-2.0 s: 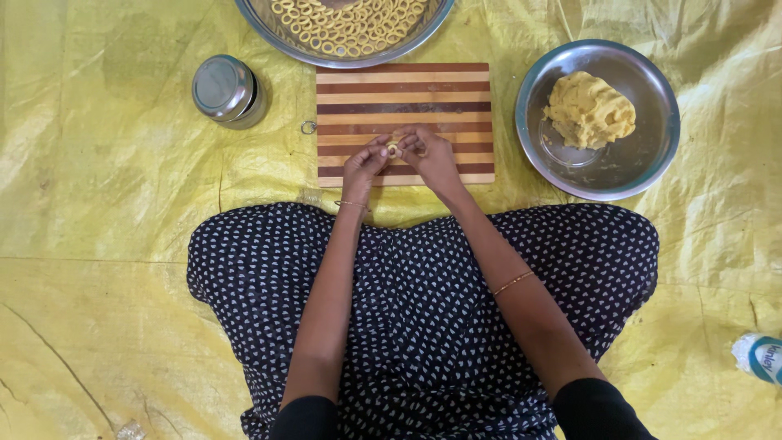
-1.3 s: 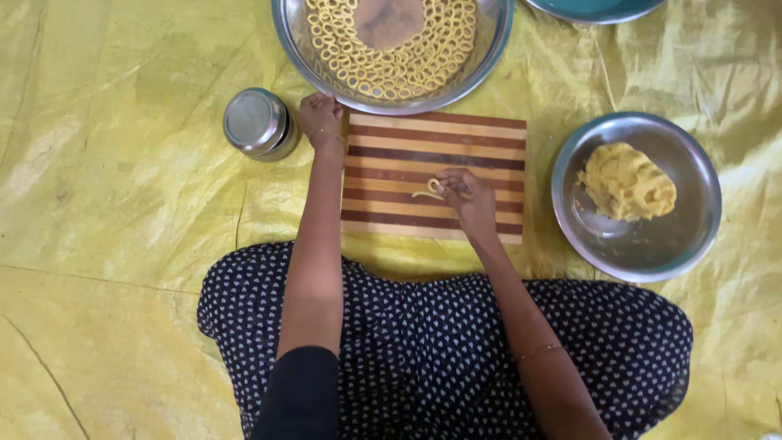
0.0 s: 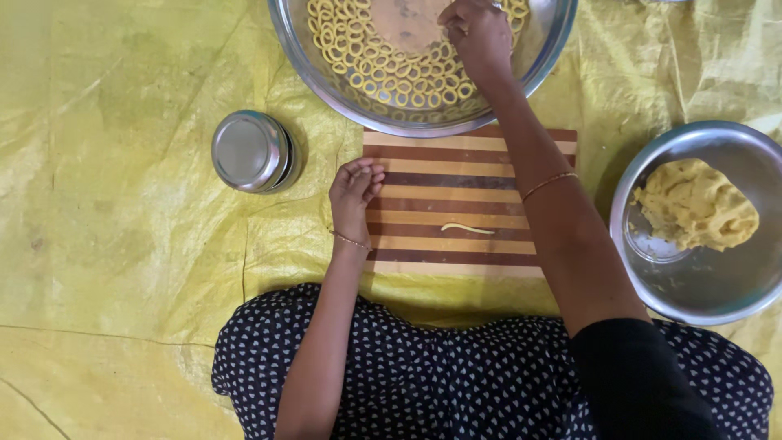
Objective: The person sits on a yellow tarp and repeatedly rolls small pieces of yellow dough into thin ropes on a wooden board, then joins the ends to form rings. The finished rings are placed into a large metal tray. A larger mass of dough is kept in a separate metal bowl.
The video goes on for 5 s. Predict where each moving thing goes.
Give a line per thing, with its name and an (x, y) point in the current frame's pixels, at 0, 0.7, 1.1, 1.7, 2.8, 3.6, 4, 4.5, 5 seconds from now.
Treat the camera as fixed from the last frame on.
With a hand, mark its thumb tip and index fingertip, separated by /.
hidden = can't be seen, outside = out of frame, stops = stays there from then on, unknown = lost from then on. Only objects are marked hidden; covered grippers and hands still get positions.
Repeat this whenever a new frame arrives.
striped wooden board: (469, 202) (469, 202) (469, 202) (465, 205) (461, 182) stops
left hand: (368, 168)/(370, 162) (368, 167)/(370, 160) (363, 169)/(364, 162) (381, 214)/(368, 194) (391, 231)/(364, 198) (420, 218)/(385, 178) (418, 219)/(383, 178) (414, 211)/(384, 176) (412, 220)/(370, 181)
right hand: (451, 31)/(446, 21) (449, 39)/(434, 37) (469, 94)/(462, 81) (491, 233)/(492, 225) (539, 213)/(567, 199) (437, 210)/(460, 165) (433, 126)/(464, 91) (422, 191)/(448, 150) (498, 247)/(498, 236)

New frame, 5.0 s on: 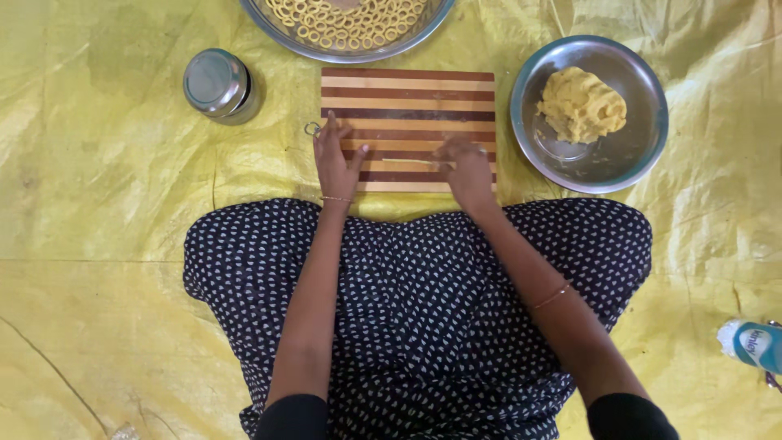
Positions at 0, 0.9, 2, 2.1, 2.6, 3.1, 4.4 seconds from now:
yellow dough rope / ring: (415, 161) (406, 154) (402, 160) (402, 161) (405, 160) (408, 159) (394, 159)
left hand: (368, 144)/(334, 115) (391, 160)/(400, 155) (397, 163)/(399, 158) (398, 163)/(400, 159) (399, 163)/(401, 155) (401, 164)/(404, 155) (390, 156)/(395, 158)
right hand: (437, 165)/(436, 156) (419, 151)/(416, 145) (409, 165)/(413, 146) (411, 167)/(413, 146) (412, 164)/(416, 143) (417, 162)/(418, 142) (427, 159)/(416, 154)

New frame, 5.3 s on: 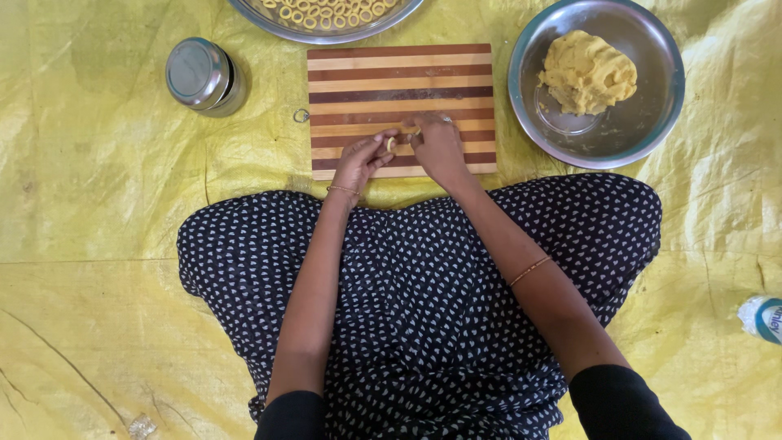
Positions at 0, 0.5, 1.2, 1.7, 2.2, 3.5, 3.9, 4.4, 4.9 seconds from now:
short yellow dough scrap: (415, 131) (415, 131) (417, 133) (415, 135) (414, 139) (416, 139) (414, 137) (414, 158) (414, 158)
left hand: (382, 138)/(393, 138) (381, 138)/(392, 138) (382, 142)/(389, 141) (382, 144)/(387, 141) (385, 146)/(390, 144) (378, 143)/(385, 140) (375, 133)/(383, 131) (371, 125)/(376, 120) (380, 127)/(385, 120)
right hand: (414, 137)/(407, 123) (414, 137)/(407, 123) (402, 135)/(396, 126) (392, 142)/(390, 133) (393, 146)/(392, 140) (393, 146)/(393, 136) (396, 143)/(396, 134) (383, 29)/(381, 22) (386, 43)/(393, 53)

